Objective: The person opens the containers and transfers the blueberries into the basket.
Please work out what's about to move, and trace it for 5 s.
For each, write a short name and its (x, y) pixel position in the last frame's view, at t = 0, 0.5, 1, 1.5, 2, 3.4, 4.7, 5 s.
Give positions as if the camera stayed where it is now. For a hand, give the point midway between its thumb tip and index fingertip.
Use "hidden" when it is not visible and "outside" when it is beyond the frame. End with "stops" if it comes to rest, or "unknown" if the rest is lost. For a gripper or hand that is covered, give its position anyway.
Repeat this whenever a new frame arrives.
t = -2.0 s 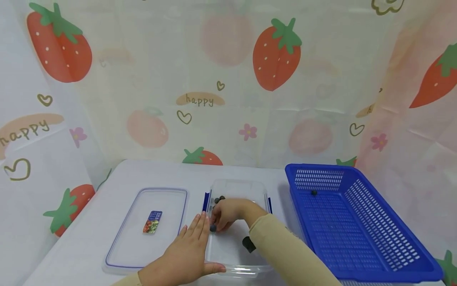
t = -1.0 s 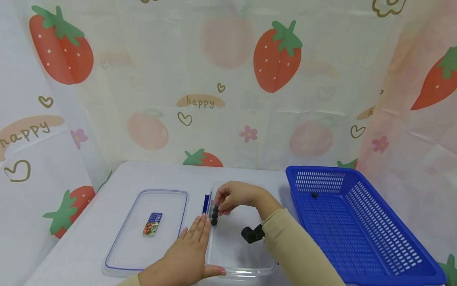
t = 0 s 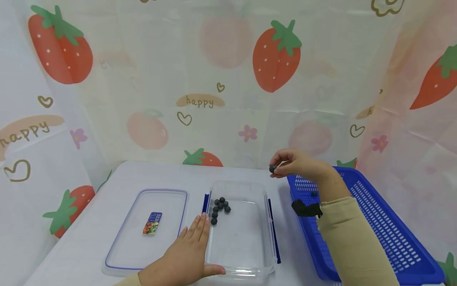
dark blueberry: (272, 168) (310, 177) (317, 194) hidden hidden hidden hidden hidden
right hand: (267, 168) (302, 176) (310, 193) (310, 194) (311, 187) (232, 180) (214, 212) (215, 215)

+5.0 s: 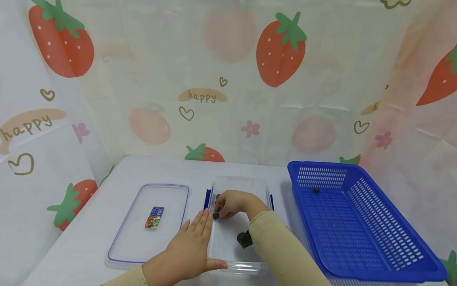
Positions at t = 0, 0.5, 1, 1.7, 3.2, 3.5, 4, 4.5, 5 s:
dark blueberry: (216, 215) (214, 212) (216, 200) (233, 175) (318, 201) (317, 205) hidden hidden hidden
right hand: (216, 210) (214, 208) (215, 196) (230, 174) (310, 198) (309, 202) (310, 199) (312, 185) (287, 171)

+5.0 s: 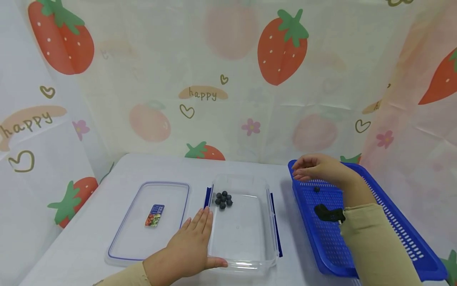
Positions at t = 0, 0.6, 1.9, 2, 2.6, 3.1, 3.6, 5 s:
dark blueberry: (222, 206) (222, 206) (222, 206) (222, 206) (218, 208) (216, 209) (215, 196) (305, 164)
right hand: (287, 170) (248, 171) (221, 197) (221, 198) (219, 205) (217, 207) (215, 192) (297, 164)

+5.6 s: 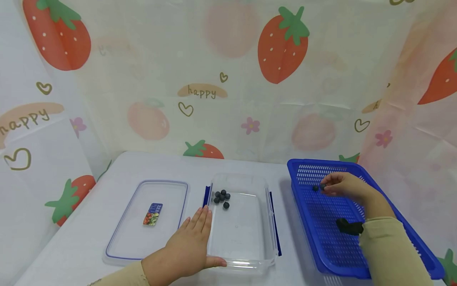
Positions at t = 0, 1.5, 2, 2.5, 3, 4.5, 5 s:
right hand: (313, 184) (315, 185) (305, 172) (282, 165) (248, 170) (226, 199) (225, 203)

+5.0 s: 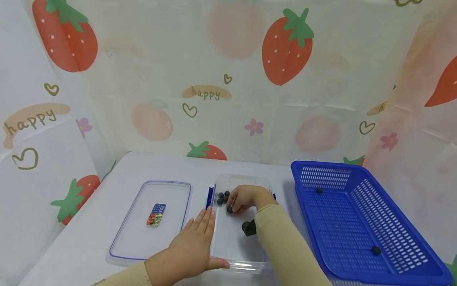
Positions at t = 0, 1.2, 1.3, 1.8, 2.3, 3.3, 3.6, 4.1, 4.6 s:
dark blueberry: (229, 210) (231, 188) (234, 186) (259, 170) (299, 165) (328, 198) (330, 206) (332, 207) (332, 232)
right hand: (228, 204) (229, 187) (231, 184) (254, 170) (291, 165) (319, 196) (320, 202) (322, 204) (327, 199)

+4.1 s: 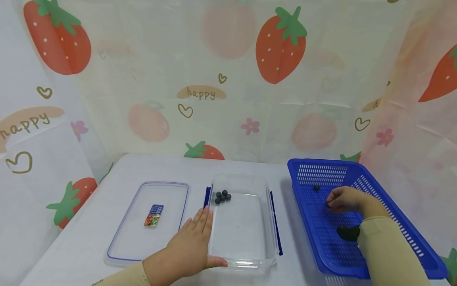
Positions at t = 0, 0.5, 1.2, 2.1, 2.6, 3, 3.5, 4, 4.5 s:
dark blueberry: (328, 204) (328, 229) stops
right hand: (319, 201) (325, 196) (317, 176) (259, 167) (230, 174) (218, 186) (219, 194) (219, 200) (214, 197)

